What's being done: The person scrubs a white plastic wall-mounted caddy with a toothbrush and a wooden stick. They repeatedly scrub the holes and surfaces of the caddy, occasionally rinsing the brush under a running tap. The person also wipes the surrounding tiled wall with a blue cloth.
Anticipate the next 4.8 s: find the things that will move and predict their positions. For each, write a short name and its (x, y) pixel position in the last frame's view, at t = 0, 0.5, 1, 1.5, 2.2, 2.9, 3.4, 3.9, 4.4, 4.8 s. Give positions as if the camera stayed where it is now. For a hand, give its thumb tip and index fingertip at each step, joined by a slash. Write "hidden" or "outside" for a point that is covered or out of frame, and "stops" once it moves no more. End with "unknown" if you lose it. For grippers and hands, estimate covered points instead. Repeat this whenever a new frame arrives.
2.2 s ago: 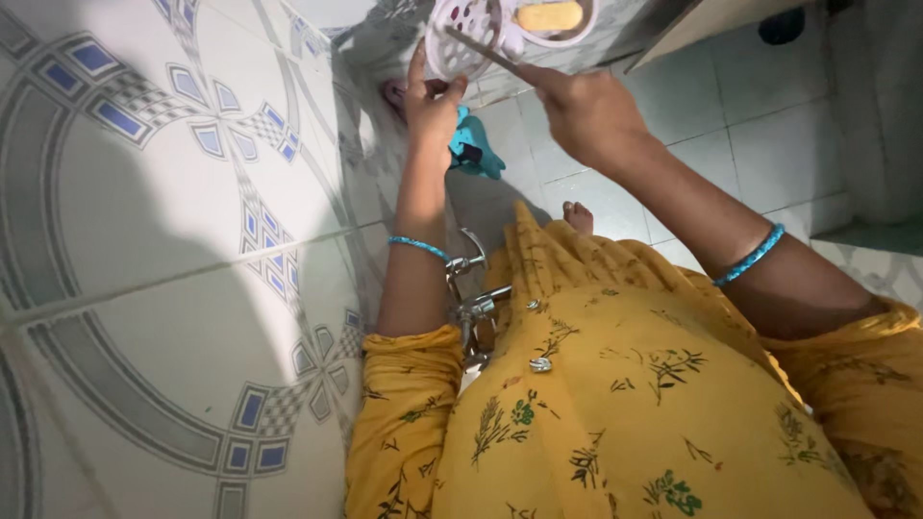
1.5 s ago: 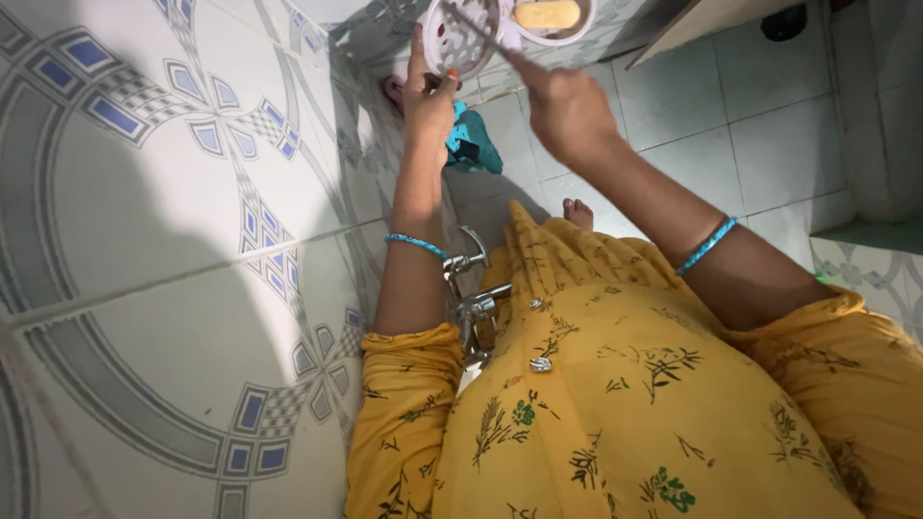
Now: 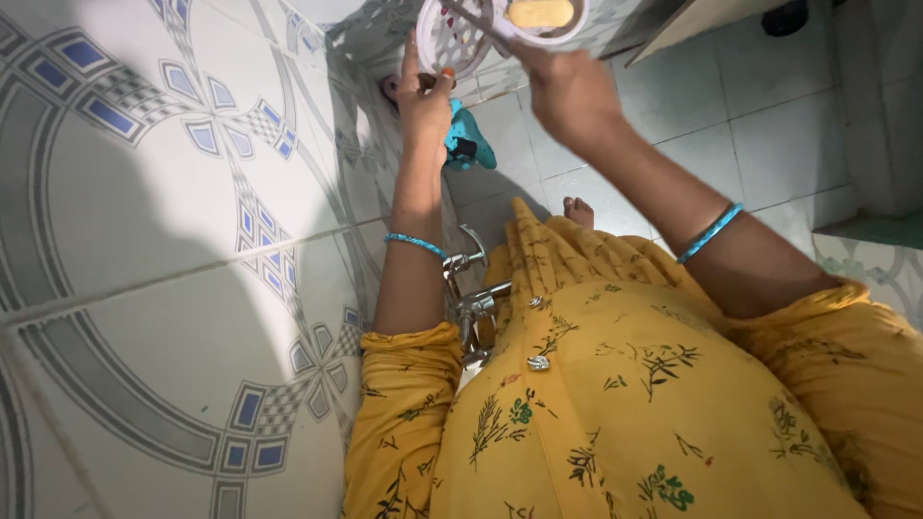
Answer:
metal scraping tool and wooden stick: (487, 29) (474, 47) (493, 39) (496, 39) (502, 39) (502, 34) (498, 37) (500, 36) (499, 33) (489, 37)
right hand: (535, 66)/(508, 40) (517, 83)/(499, 61) (523, 69)/(511, 52) (521, 78)/(510, 55) (530, 70)/(521, 49) (529, 70)/(519, 44) (526, 72)/(517, 49) (526, 67)/(517, 42) (529, 67)/(518, 42) (526, 74)/(510, 50)

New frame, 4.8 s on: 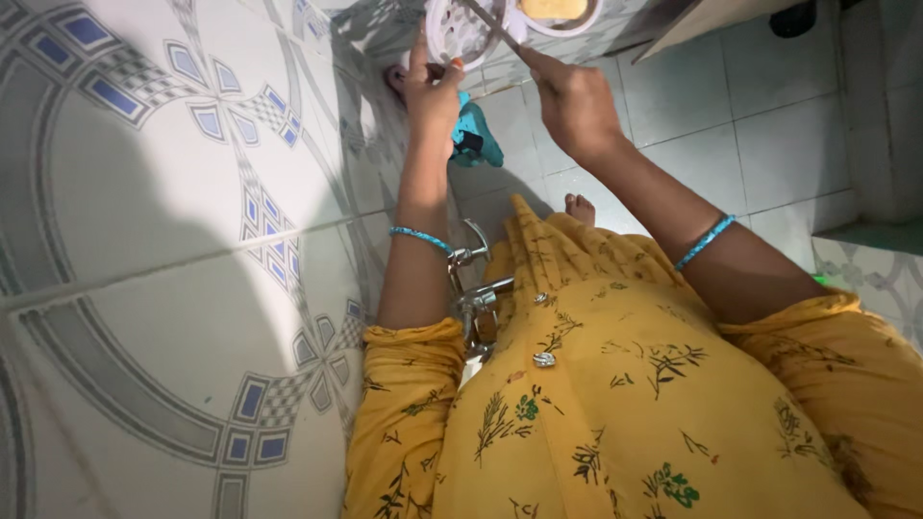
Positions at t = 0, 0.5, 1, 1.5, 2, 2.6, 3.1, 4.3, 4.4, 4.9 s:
metal scraping tool and wooden stick: (502, 35) (514, 33) (502, 33) (495, 44) (486, 46) (490, 39) (456, 60) (514, 59) (512, 49) (508, 53)
right hand: (538, 73)/(522, 48) (548, 62)/(526, 38) (543, 70)/(518, 40) (535, 81)/(513, 54) (524, 77)/(503, 56) (535, 78)/(509, 52) (506, 94)/(478, 68) (562, 95)/(528, 66) (564, 88)/(532, 58) (556, 95)/(521, 61)

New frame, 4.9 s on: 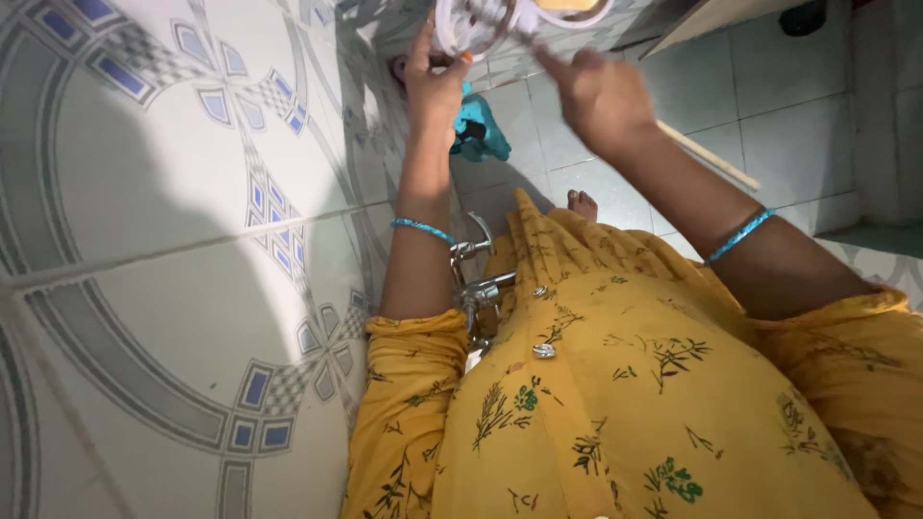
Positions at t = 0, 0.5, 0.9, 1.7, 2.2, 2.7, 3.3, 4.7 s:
metal scraping tool and wooden stick: (522, 37) (496, 57) (497, 51) (493, 42) (490, 52) (523, 63) (604, 158) (609, 166)
blue cloth with black-handled tool: (479, 130) (469, 120) (477, 128) (473, 125) (468, 123) (471, 127) (469, 129) (525, 157)
left hand: (470, 56)/(439, 9) (466, 56)/(432, 15) (467, 59)/(433, 15) (463, 64)/(431, 15) (458, 62)/(428, 15) (466, 56)/(433, 16) (550, 17)/(543, 7) (614, 33)/(606, 20)
right hand: (569, 83)/(535, 46) (562, 100)/(523, 66) (560, 97)/(523, 57) (554, 89)/(518, 47) (552, 100)/(516, 59) (540, 109)/(558, 101) (625, 7)/(625, 52) (627, 8)/(595, 43)

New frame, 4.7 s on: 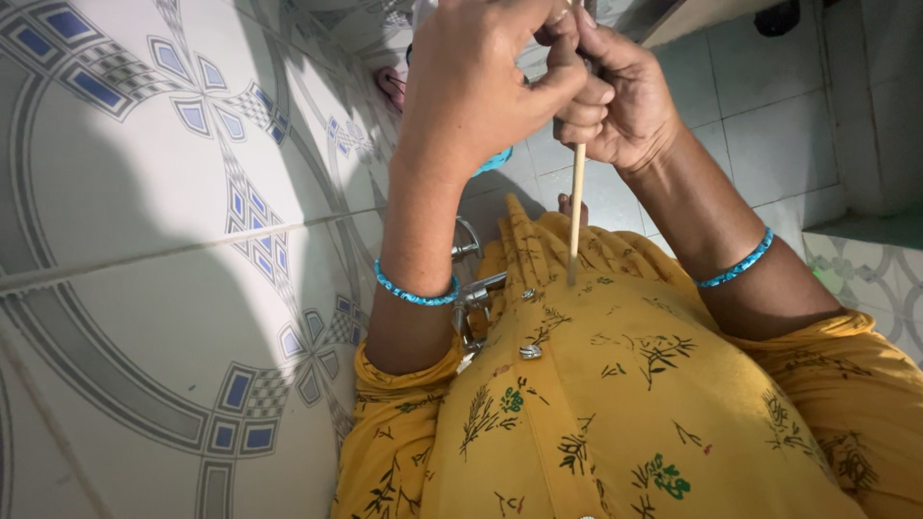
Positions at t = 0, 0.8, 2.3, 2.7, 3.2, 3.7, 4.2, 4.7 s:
metal scraping tool and wooden stick: (578, 166) (589, 151) (474, 37) (461, 58) (453, 65) (455, 62) (457, 58) (459, 54)
blue cloth with black-handled tool: (493, 160) (460, 160) (413, 159) (480, 165) (416, 161) (474, 165) (428, 168) (429, 164)
left hand: (569, 40)/(558, 28) (504, 34)/(491, 28) (461, 77)/(438, 79) (460, 77)/(443, 83) (455, 79)/(436, 86) (454, 79)/(438, 86) (456, 79)/(444, 87) (455, 79)/(434, 82)
right hand: (588, 16)/(560, 50) (593, 11)/(539, 44) (529, 17)/(510, 17) (530, 20)/(511, 19) (541, 16)/(521, 14) (534, 24)/(513, 22) (526, 20)/(505, 19) (508, 32)/(486, 29)

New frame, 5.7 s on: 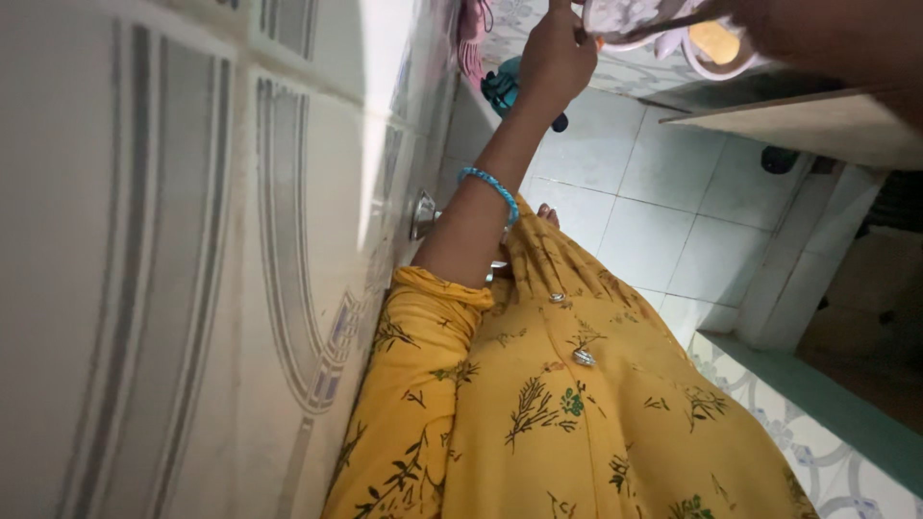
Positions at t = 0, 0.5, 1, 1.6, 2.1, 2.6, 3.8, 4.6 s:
metal scraping tool and wooden stick: (675, 23) (653, 22) (672, 23) (675, 27) (676, 30) (691, 25) (674, 34) (695, 19)
blue cloth with black-handled tool: (502, 87) (506, 97) (500, 89) (502, 90) (503, 95) (503, 94) (508, 95) (523, 79)
left hand: (594, 34)/(578, 12) (595, 30)/(581, 29) (596, 32)/(576, 27) (601, 33)/(581, 32) (597, 34)/(575, 28) (594, 35)/(575, 28) (600, 35)/(579, 26) (613, 39)/outside
right hand: (737, 33)/(718, 9) (738, 38)/(717, 13) (749, 38)/(729, 10) (759, 55)/(737, 24) (770, 57)/(735, 19) (782, 59)/(735, 18) (770, 75)/(738, 29) (779, 27)/(722, 19)

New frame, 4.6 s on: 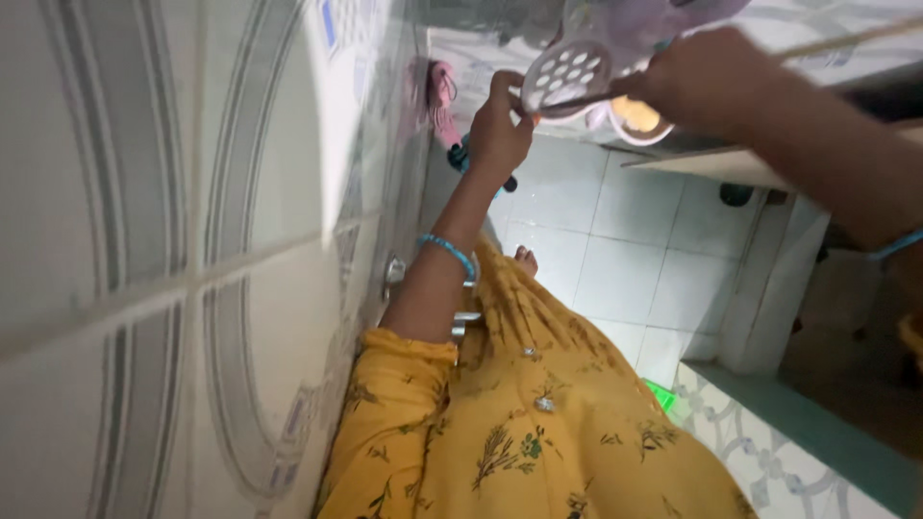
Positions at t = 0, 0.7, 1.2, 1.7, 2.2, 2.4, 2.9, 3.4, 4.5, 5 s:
metal scraping tool and wooden stick: (594, 98) (594, 86) (609, 89) (621, 83) (601, 91) (617, 90) (620, 90) (594, 96) stops
blue cloth with black-handled tool: (460, 156) (472, 143) stops
left hand: (534, 116)/(520, 83) (551, 110)/(533, 78) (553, 111)/(535, 77) (554, 108)/(538, 76) (553, 108)/(534, 79) (552, 110)/(536, 77) (553, 109)/(535, 77) (548, 108)/(532, 76) stops
right hand: (663, 100)/(617, 96) (663, 93)/(613, 81) (684, 89)/(622, 79) (709, 79)/(660, 70) (684, 95)/(626, 77) (714, 96)/(640, 78) (725, 100)/(660, 80) (666, 95)/(626, 88) (671, 101)/(627, 85) (674, 101)/(618, 92)

